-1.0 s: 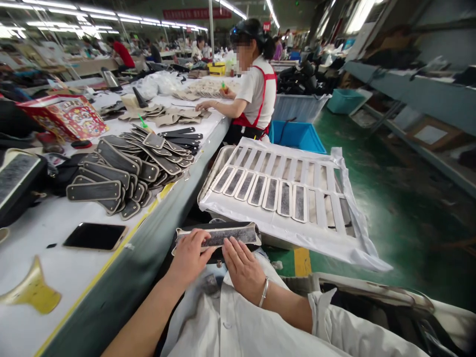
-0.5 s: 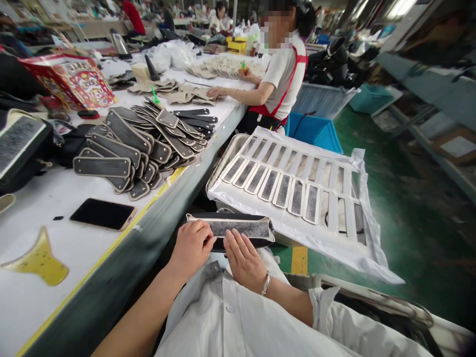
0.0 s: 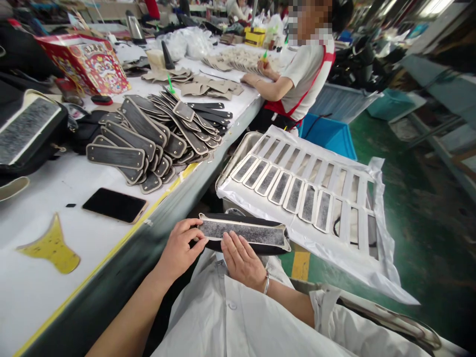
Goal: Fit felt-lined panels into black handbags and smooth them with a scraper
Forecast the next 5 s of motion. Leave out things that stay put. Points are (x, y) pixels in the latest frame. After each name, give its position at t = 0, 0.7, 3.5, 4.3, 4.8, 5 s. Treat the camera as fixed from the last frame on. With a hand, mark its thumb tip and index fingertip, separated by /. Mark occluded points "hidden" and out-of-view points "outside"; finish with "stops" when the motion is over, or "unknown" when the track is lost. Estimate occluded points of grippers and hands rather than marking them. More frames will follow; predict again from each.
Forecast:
black handbag with felt-lined base: (244, 235) (251, 239) (264, 251) (264, 242) (261, 243) (265, 244)
yellow plastic scraper: (55, 248) (55, 248) (296, 261) (286, 248) (284, 243) (283, 243)
left hand: (205, 237)/(203, 242) (205, 237)/(208, 230) (266, 256)/(280, 236) (298, 209)/(308, 237) (291, 207)/(297, 228) (299, 222)/(299, 235)
right hand: (229, 257)/(221, 242) (232, 259)/(222, 242) (335, 255)/(314, 247) (303, 225)/(303, 237) (299, 221)/(300, 229) (297, 223)/(298, 230)

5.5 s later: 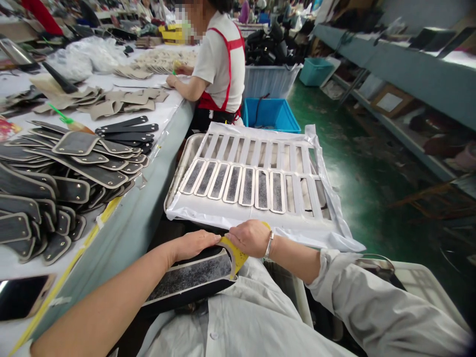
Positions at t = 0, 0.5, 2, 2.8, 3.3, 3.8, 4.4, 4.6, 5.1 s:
black handbag with felt-lined base: (187, 279) (188, 286) (181, 277) (172, 284) (173, 283) (174, 279) (174, 277) stops
yellow plastic scraper: (238, 253) (242, 269) (235, 222) (265, 269) (249, 277) (244, 269) (246, 264) (253, 260) (247, 266)
left hand: (224, 237)/(219, 254) (227, 255)/(234, 244) (218, 253)/(224, 255) (226, 282)/(219, 241) (225, 272)/(220, 240) (219, 269)/(227, 237) (228, 272)/(222, 232) (227, 272)/(227, 229) (221, 264)/(231, 234)
right hand: (226, 235)/(235, 239) (230, 249)/(239, 253) (235, 201)/(226, 221) (261, 240)/(258, 254) (250, 289)/(260, 275) (243, 279)/(252, 267) (245, 274)/(251, 266) (256, 271)/(262, 264) (245, 274)/(248, 267)

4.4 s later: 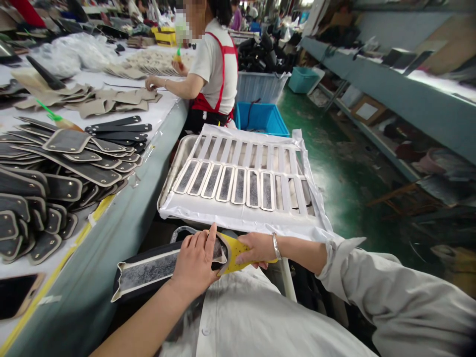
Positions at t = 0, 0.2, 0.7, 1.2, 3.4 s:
yellow plastic scraper: (238, 253) (244, 249) (239, 255) (234, 256) (241, 225)
left hand: (222, 261)/(216, 224) (221, 261)/(221, 222) (215, 254)/(225, 225) (209, 251)/(223, 228) (213, 262)/(212, 235)
right hand: (237, 261)/(243, 254) (247, 259)/(252, 253) (237, 261)/(240, 255) (231, 261)/(234, 260) (230, 224)/(227, 229)

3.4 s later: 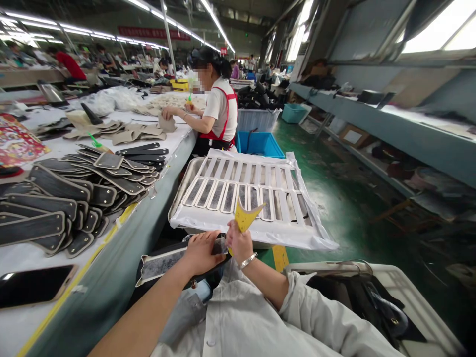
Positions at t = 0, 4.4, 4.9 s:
yellow plastic scraper: (244, 219) hidden (184, 237)
left hand: (221, 254)/(219, 233) (209, 255)/(205, 230) (122, 251)/(150, 240)

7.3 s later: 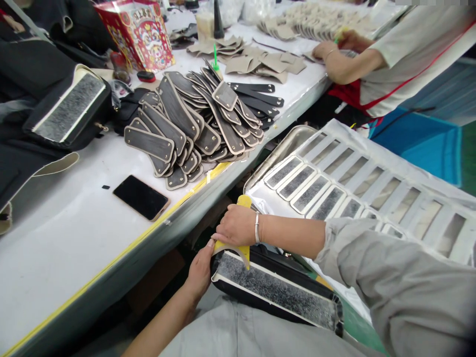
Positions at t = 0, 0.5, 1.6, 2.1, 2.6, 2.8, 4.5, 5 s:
black handbag with felt-lined base: (277, 291) (277, 291) (273, 292) (278, 293) (281, 295) (279, 294) (258, 292) (261, 297)
yellow plastic scraper: (237, 241) (249, 255) (255, 261) (257, 262) (263, 265) (282, 265) (234, 238) (234, 245)
left hand: (217, 241)/(224, 245) (225, 239)/(237, 238) (223, 244)/(236, 237) (227, 246)/(238, 239) (230, 249)/(242, 237) (222, 247)/(234, 237) (214, 254)/(226, 240) (221, 247)/(231, 242)
right hand: (212, 238)/(225, 234) (226, 239)/(239, 242) (234, 240)/(247, 245) (234, 242)/(246, 245) (242, 245)/(254, 247) (261, 233)/(268, 251) (249, 200)/(237, 229) (242, 208)/(231, 234)

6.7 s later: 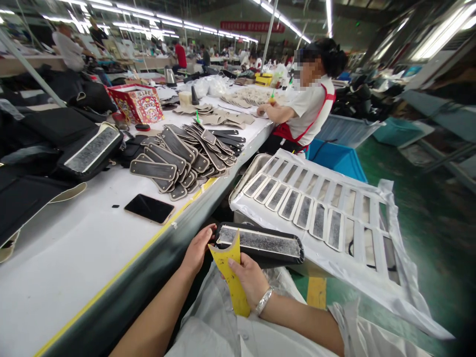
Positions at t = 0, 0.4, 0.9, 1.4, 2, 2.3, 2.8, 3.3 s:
yellow plastic scraper: (232, 273) (211, 265) (218, 259) (222, 257) (225, 258) (228, 259) (239, 263) (255, 262)
left hand: (212, 229)/(217, 224) (212, 214)/(228, 216) (220, 212)/(232, 221) (222, 213)/(232, 223) (225, 215)/(232, 225) (227, 217)/(232, 226) (220, 213)/(232, 223) (225, 240)/(219, 224)
right hand: (226, 257)/(228, 260) (214, 250)/(209, 257) (220, 245)/(216, 256) (223, 243)/(219, 255) (225, 246)/(223, 256) (227, 246)/(226, 257) (242, 247)/(237, 254) (251, 250)/(247, 255)

